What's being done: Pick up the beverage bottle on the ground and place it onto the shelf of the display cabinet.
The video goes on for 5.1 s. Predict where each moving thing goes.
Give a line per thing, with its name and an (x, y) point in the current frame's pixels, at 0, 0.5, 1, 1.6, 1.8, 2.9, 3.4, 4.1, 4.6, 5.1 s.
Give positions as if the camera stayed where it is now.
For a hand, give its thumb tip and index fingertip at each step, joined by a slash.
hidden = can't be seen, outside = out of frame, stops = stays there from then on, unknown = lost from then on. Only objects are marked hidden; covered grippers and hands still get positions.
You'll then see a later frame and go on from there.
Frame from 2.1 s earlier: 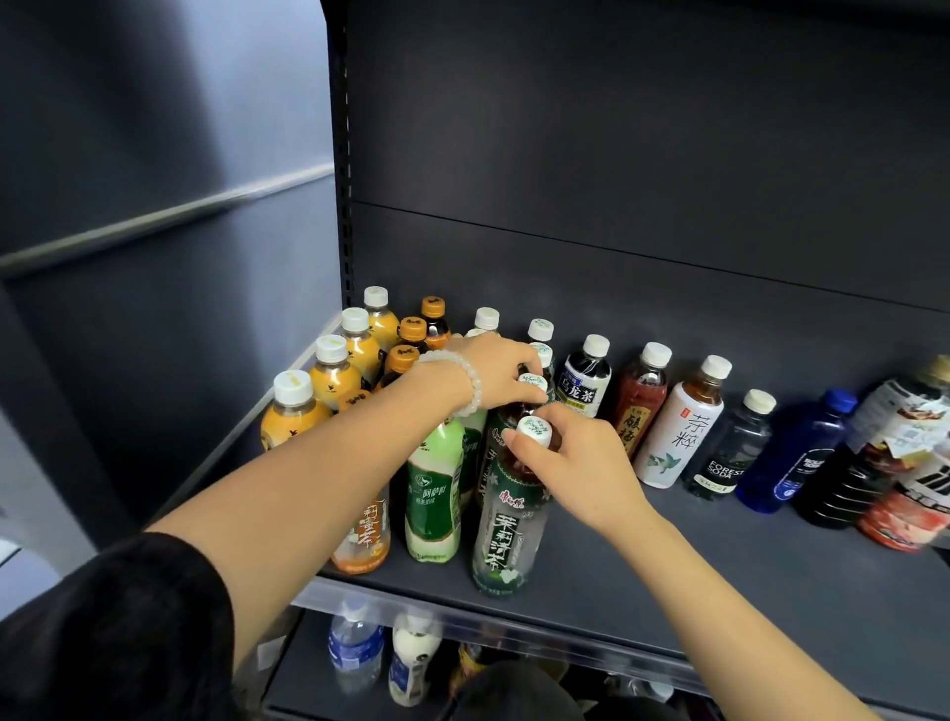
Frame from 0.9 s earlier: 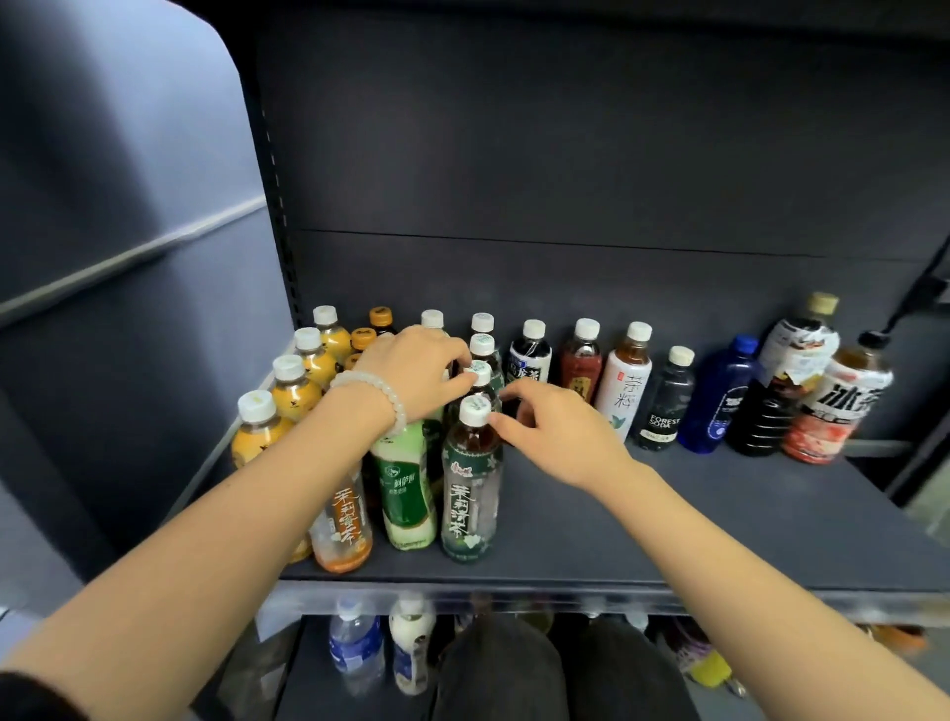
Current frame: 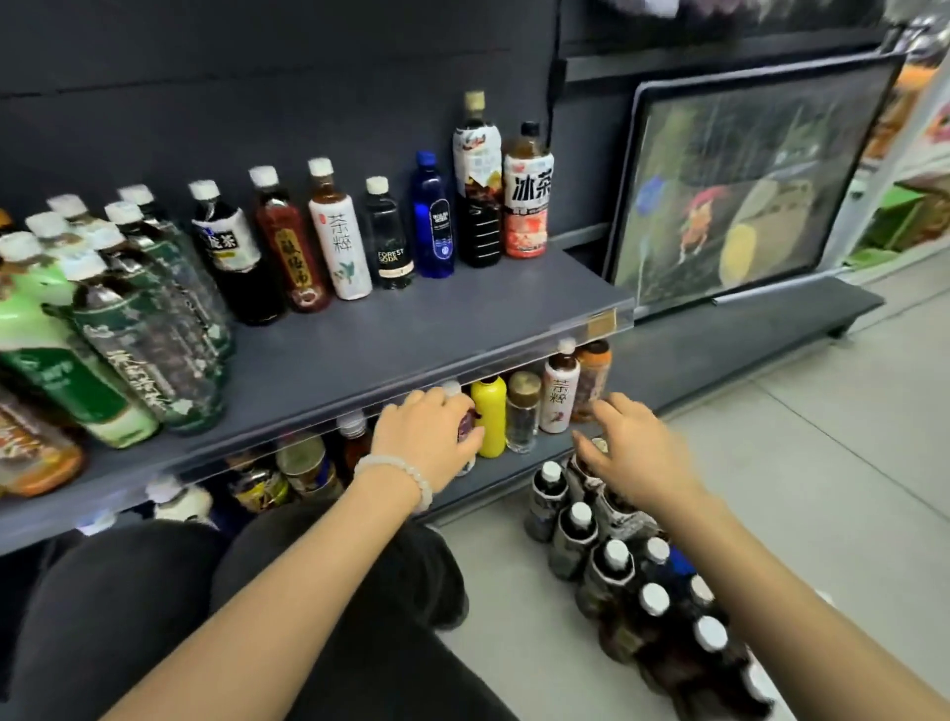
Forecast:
oolong tea bottle with blue Squirtle label: (545, 501) (545, 501) (553, 503) (512, 523) (486, 512) (180, 262) (183, 284) (203, 297) (212, 298) (200, 289)
oolong tea bottle with green Bulbasaur label: (573, 540) (573, 540) (567, 532) (558, 531) (546, 508) (296, 247) (207, 221) (204, 234) (194, 220) (171, 213)
left hand: (485, 420)/(472, 395) (551, 463)/(539, 444) (557, 485)/(554, 464) (527, 487)/(522, 478) (502, 479)/(493, 467) (157, 152)/(151, 152) (165, 211)/(148, 208) (196, 235)/(177, 223) (185, 231)/(198, 218) (166, 211)/(172, 203)
right hand: (572, 429)/(580, 410) (596, 497)/(608, 491) (561, 503)/(580, 504) (561, 494)/(576, 496) (542, 468)/(559, 469) (262, 153)/(284, 168) (172, 165)/(198, 179) (162, 202)/(191, 214) (168, 197)/(181, 212) (231, 207)/(236, 210)

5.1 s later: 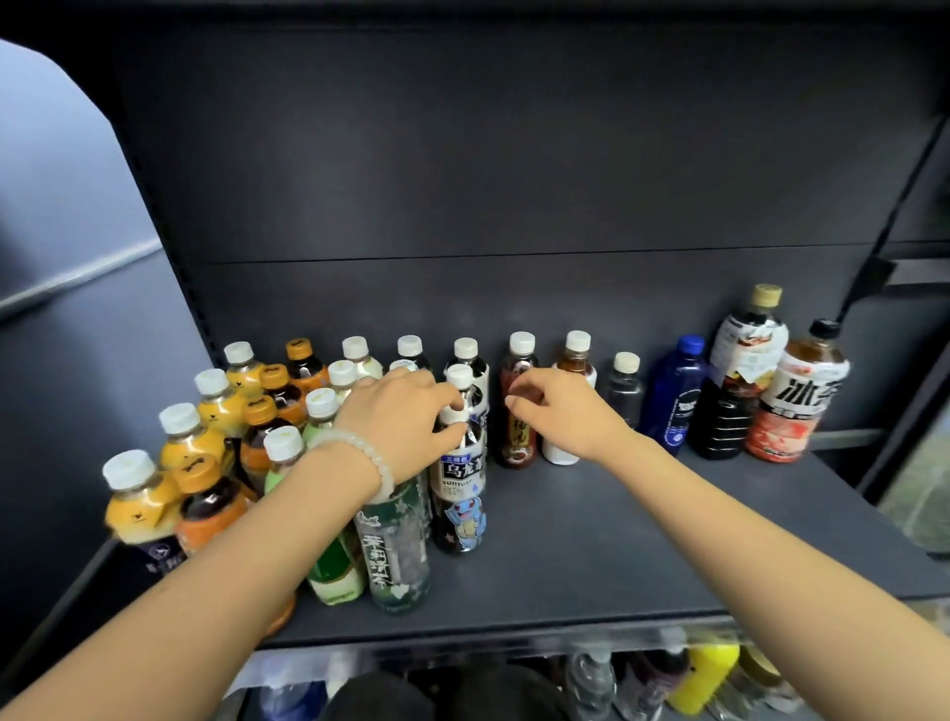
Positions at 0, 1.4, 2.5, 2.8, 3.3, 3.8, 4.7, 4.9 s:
oolong tea bottle with blue Squirtle label: (459, 479) hidden hidden hidden hidden hidden (452, 411) (452, 411)
left hand: (466, 412)/(463, 394) outside outside outside outside outside outside outside
right hand: (509, 398)/(507, 396) outside outside outside outside outside outside outside

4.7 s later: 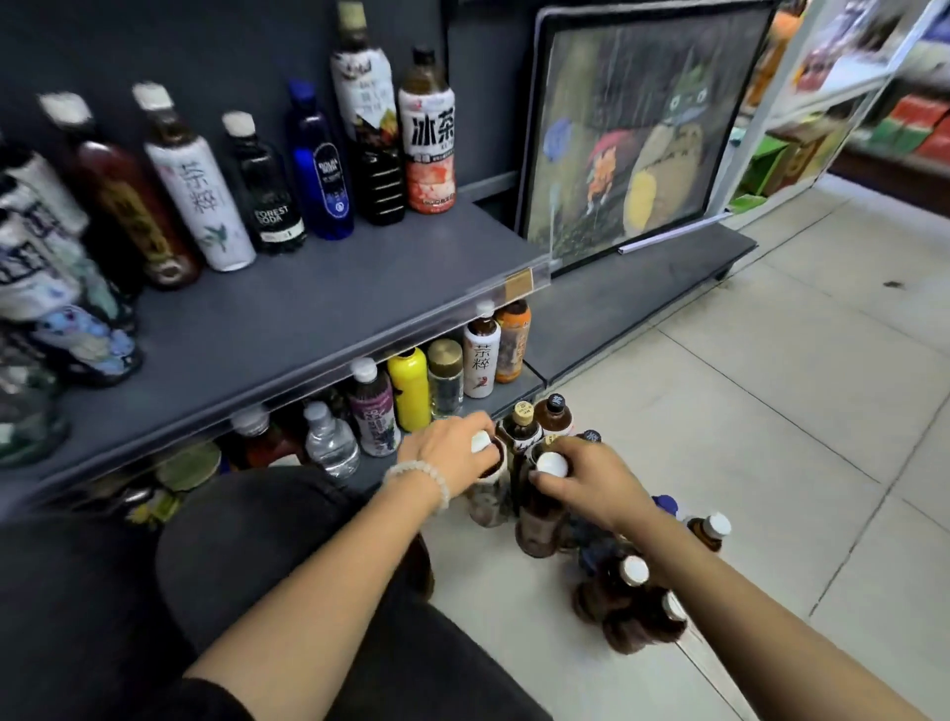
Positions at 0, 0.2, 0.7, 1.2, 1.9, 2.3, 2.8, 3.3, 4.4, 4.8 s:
oolong tea bottle with orange Charmander label: (487, 482) (404, 413) outside outside outside (12, 306) (43, 337) stops
dark red plum drink bottle: (543, 507) (500, 439) (281, 270) (174, 259) (175, 245) (175, 247) (155, 218) stops
dark red plum drink bottle: (644, 621) (644, 621) (644, 621) (644, 621) (644, 621) (644, 621) (644, 621) (644, 621) (664, 609) (660, 606)
left hand: (495, 440)/(493, 432) (414, 352)/(413, 348) outside outside outside outside (81, 180)/(70, 193) (514, 369)/(496, 350) (643, 582)/(642, 548) (635, 591)/(635, 564)
right hand: (530, 473)/(548, 470) (481, 385)/(499, 387) (197, 150)/(228, 169) (61, 144)/(87, 156) (60, 137)/(84, 134) (57, 141)/(77, 136) (209, 198)/(227, 181) (572, 400)/(591, 372) (670, 609)/(685, 596) (660, 607)/(679, 593)

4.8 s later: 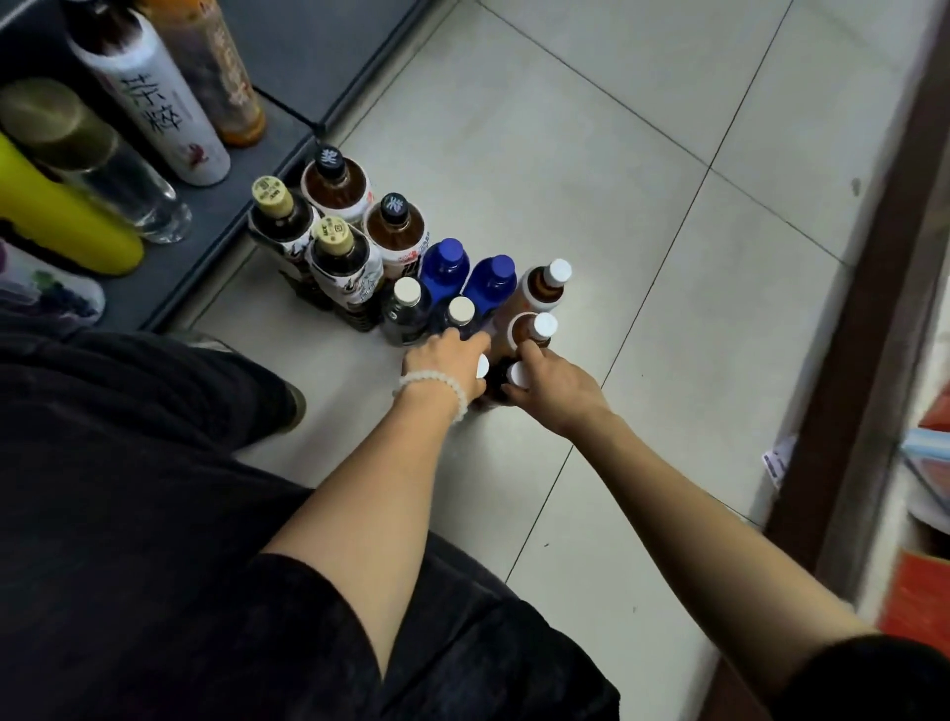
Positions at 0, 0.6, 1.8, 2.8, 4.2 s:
dark red plum drink bottle: (472, 381) (405, 393) hidden hidden hidden
left hand: (479, 375)/(476, 346) (425, 363)/(414, 335) unknown
right hand: (506, 382)/(524, 359) (496, 366)/(515, 339) unknown

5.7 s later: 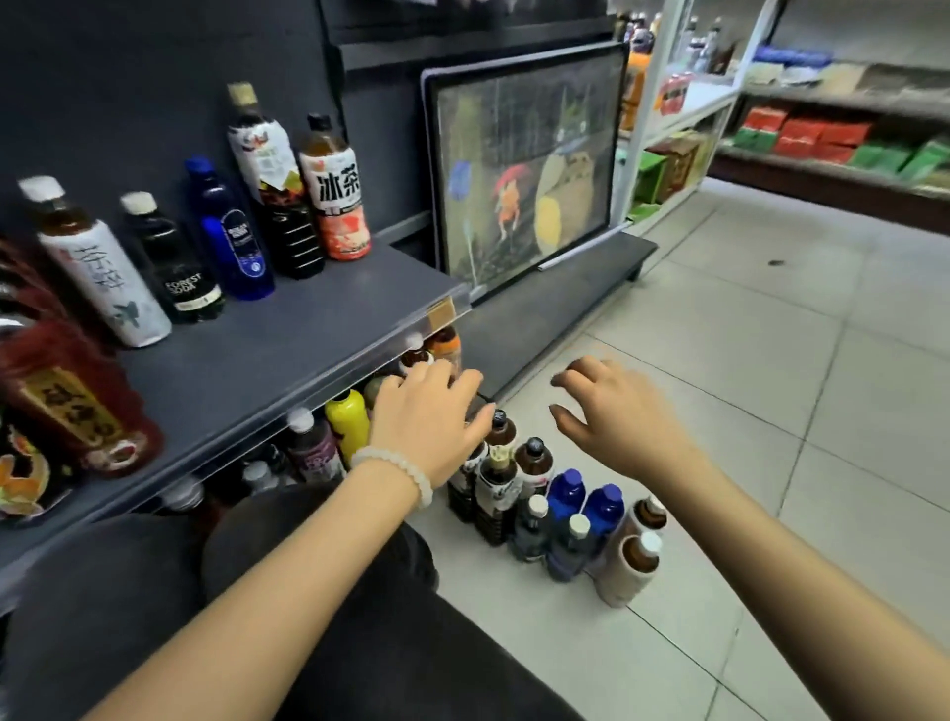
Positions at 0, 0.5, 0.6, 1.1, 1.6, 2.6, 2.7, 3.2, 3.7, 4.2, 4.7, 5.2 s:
white-label tea bottle with green leaf picture: (628, 568) (628, 568) (628, 568) (628, 568) (640, 564) (593, 557) (581, 547) (486, 430) (221, 289) (76, 265) (82, 279) (80, 280)
white-label tea bottle with red bird picture: (635, 528) (635, 528) (635, 528) (635, 528) (642, 525) (653, 538) (654, 535) (593, 462) (368, 331) (184, 309) (164, 336) (158, 344)
left hand: (495, 397)/(473, 386) (597, 473)/(581, 460) (578, 486)/(564, 473) (617, 516)/(602, 500) (645, 548)/(639, 520) (615, 527)/(610, 510) (608, 513)/(602, 496) (500, 378)/(487, 365) (206, 202)/(197, 195) (53, 193)/(45, 192) (74, 225)/(70, 220) (71, 228)/(69, 220)
right hand: (552, 406)/(559, 386) (652, 502)/(656, 491) (649, 516)/(653, 501) (666, 524)/(673, 510) (650, 498)/(651, 492) (662, 499)/(664, 495) (668, 502)/(667, 497) (588, 399)/(598, 397) (332, 253)/(338, 254) (119, 223)/(125, 229) (72, 254)/(75, 256) (57, 255)/(51, 257)

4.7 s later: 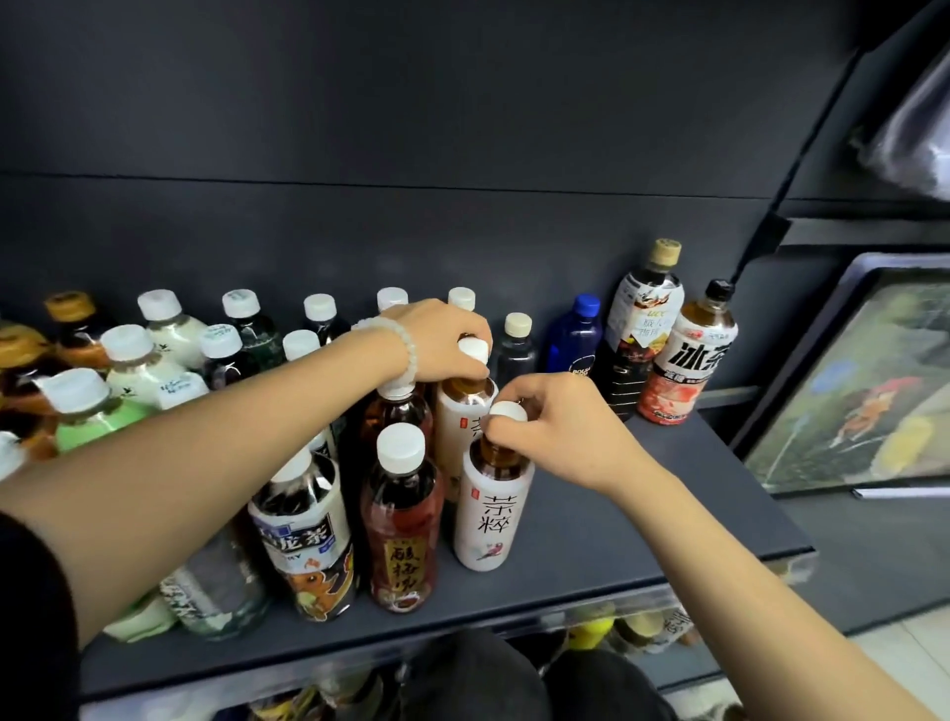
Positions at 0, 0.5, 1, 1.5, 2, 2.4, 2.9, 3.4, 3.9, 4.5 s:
white-label tea bottle with green leaf picture: (463, 413) (459, 412) (467, 408) (482, 395) stops
white-label tea bottle with red bird picture: (493, 491) (486, 502) (487, 503) (485, 502) (494, 547) stops
left hand: (486, 367)/(486, 362) (482, 368)/(480, 353) (487, 369)/(493, 353) (474, 324)/(473, 313) (599, 547)/(569, 500) outside outside outside outside outside
right hand: (488, 423)/(487, 422) (479, 425)/(476, 429) (478, 429)/(478, 427) (498, 430)/(501, 408) (679, 632)/(675, 559) outside outside outside outside outside

